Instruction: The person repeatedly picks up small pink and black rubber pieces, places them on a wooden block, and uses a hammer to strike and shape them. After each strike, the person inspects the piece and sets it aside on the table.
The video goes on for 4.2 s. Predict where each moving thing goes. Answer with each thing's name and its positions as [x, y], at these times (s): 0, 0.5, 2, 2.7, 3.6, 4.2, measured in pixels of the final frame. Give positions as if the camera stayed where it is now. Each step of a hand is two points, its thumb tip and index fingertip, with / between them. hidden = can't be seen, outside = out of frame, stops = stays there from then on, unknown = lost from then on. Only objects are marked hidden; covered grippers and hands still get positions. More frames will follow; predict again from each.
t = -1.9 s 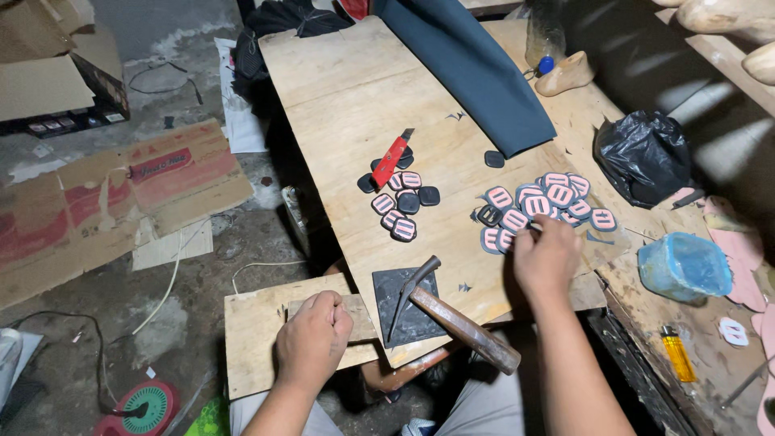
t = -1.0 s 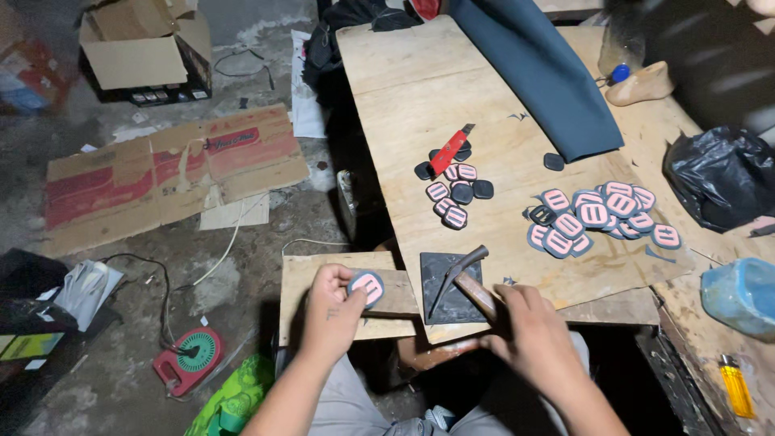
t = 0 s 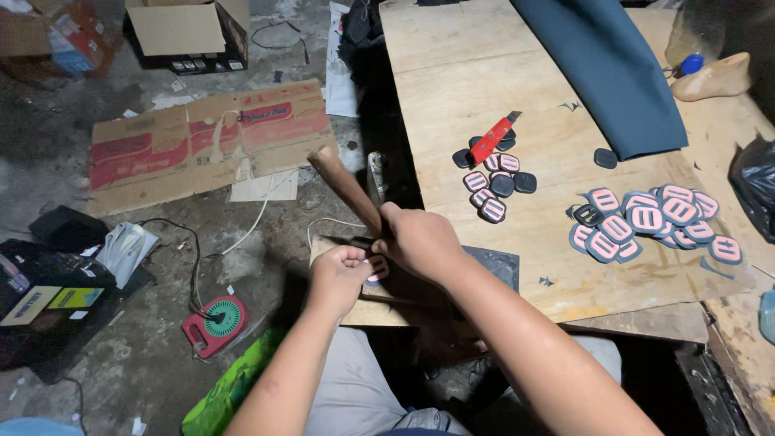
wooden-handled hammer: [361, 206] [368, 224] [374, 222] [379, 229] stops
left hand: [370, 264]/[368, 256] [370, 268]/[366, 267] [372, 271]/[369, 269] [367, 272]/[364, 267] stops
right hand: [376, 248]/[391, 225] [389, 263]/[403, 245] [395, 263]/[405, 243] [399, 270]/[410, 252] stops

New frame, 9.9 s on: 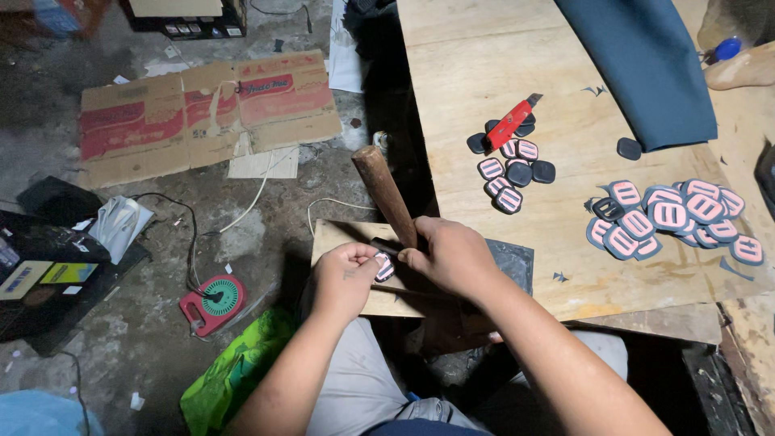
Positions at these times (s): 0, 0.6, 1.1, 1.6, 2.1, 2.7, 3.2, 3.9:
wooden-handled hammer: [390, 203] [384, 206] [387, 204] [376, 203] [380, 207] [519, 256] [494, 328] [488, 299]
pink and black rubber piece: [383, 266] [382, 267] [383, 267] [384, 269] [384, 268] [384, 267] [396, 277] [411, 286]
left hand: [381, 258]/[382, 256] [372, 259]/[371, 257] [375, 268]/[371, 259] [377, 268]/[375, 262] [378, 269]/[366, 258] [377, 266]/[374, 262] [386, 282]/[387, 271] [415, 305]/[410, 282]
right hand: [403, 258]/[416, 236] [403, 259]/[414, 239] [401, 257]/[412, 236] [405, 256]/[411, 236] [406, 259]/[408, 236] [490, 241]/[484, 212] [530, 355]/[493, 286] [481, 307]/[470, 286]

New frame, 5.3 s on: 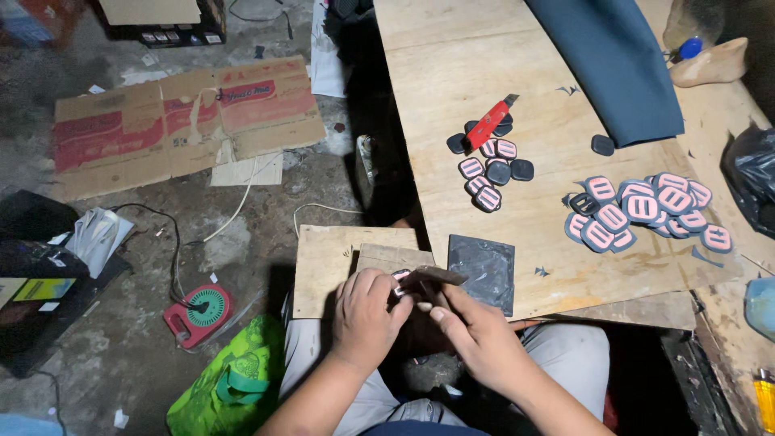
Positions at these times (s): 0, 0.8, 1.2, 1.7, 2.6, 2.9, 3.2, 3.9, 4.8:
wooden-handled hammer: [443, 303] [476, 308] [450, 309] [464, 312] [470, 314] [472, 317] [460, 308] [454, 326] [489, 335]
pink and black rubber piece: [400, 282] [406, 285] [407, 284] [407, 285] [406, 289] [407, 288] [411, 283] [419, 282] [410, 284]
left hand: [409, 300]/[396, 285] [407, 307]/[398, 264] [413, 301]/[401, 265] [419, 310]/[397, 263] [415, 305]/[401, 270] [418, 303]/[402, 271] [412, 309]/[405, 269] [411, 306]/[407, 292] [419, 303]/[408, 262]
right hand: [438, 313]/[437, 290] [462, 320]/[459, 290] [447, 325]/[447, 298] [457, 325]/[451, 297] [456, 325]/[451, 302] [455, 325]/[454, 289] [454, 323]/[449, 296] [444, 337]/[440, 326] [486, 347]/[483, 318]

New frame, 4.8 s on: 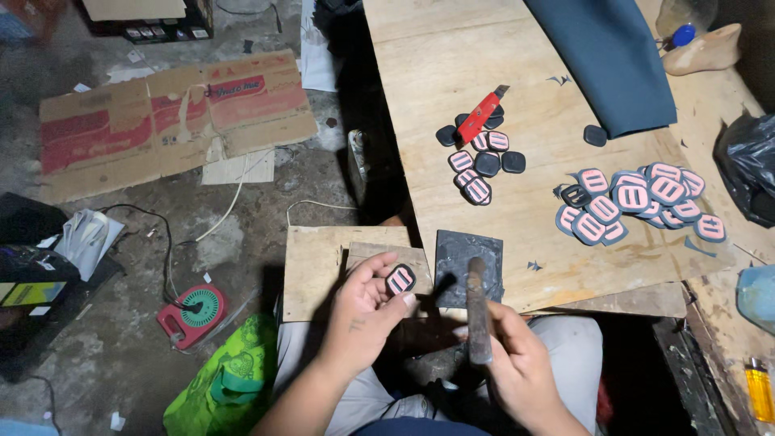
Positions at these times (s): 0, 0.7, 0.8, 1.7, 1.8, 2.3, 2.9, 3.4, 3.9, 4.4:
wooden-handled hammer: [481, 329] [506, 339] [516, 338] [533, 328] [542, 333] [531, 344] [556, 335] [531, 339] [520, 344] [546, 332]
pink and black rubber piece: [401, 280] [405, 306] [411, 310] [429, 324] [427, 324] [429, 335] [427, 339] [430, 317] [422, 320] [434, 339]
left hand: [410, 299]/[399, 258] [408, 311]/[400, 296] [415, 312]/[409, 297] [431, 326]/[438, 322] [432, 325]/[439, 323] [443, 343]/[441, 342] [443, 350]/[444, 352] [446, 322]/[449, 321] [433, 318]/[442, 324] [451, 349]/[447, 350]
right hand: [478, 341]/[475, 312] [512, 325]/[486, 340] [519, 324]/[492, 346] [539, 311]/[510, 325] [541, 317]/[512, 332] [532, 336]/[509, 337] [550, 315]/[524, 341] [548, 313]/[517, 316] [524, 324]/[499, 327] [542, 314]/[515, 323]

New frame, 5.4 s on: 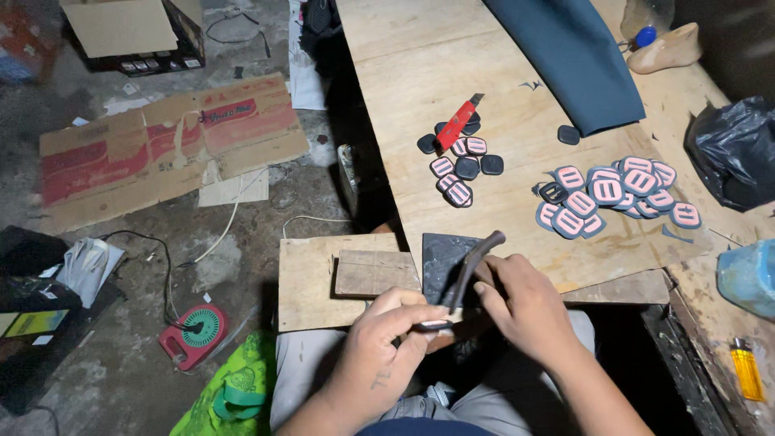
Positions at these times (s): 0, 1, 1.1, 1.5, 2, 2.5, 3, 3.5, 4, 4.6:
wooden-handled hammer: [487, 281] [501, 281] [501, 281] [501, 281] [501, 281] [501, 281] [501, 281] [501, 281] [493, 276] [483, 259]
pink and black rubber piece: [432, 325] [510, 185] [530, 174] [554, 190] [563, 141] [556, 139] stops
pink and black rubber piece: [569, 179] [569, 179] [569, 179] [569, 179] [573, 175] [576, 172] [591, 167] [492, 259] [379, 275] [358, 263]
left hand: [428, 337]/[440, 312] [393, 267]/[386, 259] [391, 270]/[384, 260] [389, 271]/[383, 260] [392, 269]/[385, 261] [391, 267]/[384, 258] [390, 267]/[384, 256] [423, 282]/[422, 263] [379, 274]/[379, 265] [357, 261]/[356, 256]
right hand: [481, 287]/[485, 260] [504, 190]/[504, 181] [532, 180]/[540, 166] [556, 188]/[564, 177] [552, 153]/[557, 140] [555, 191]/[574, 165] [570, 175]/[585, 175] [488, 259]/[484, 252] [500, 312]/[507, 257] [458, 261]/[463, 243]

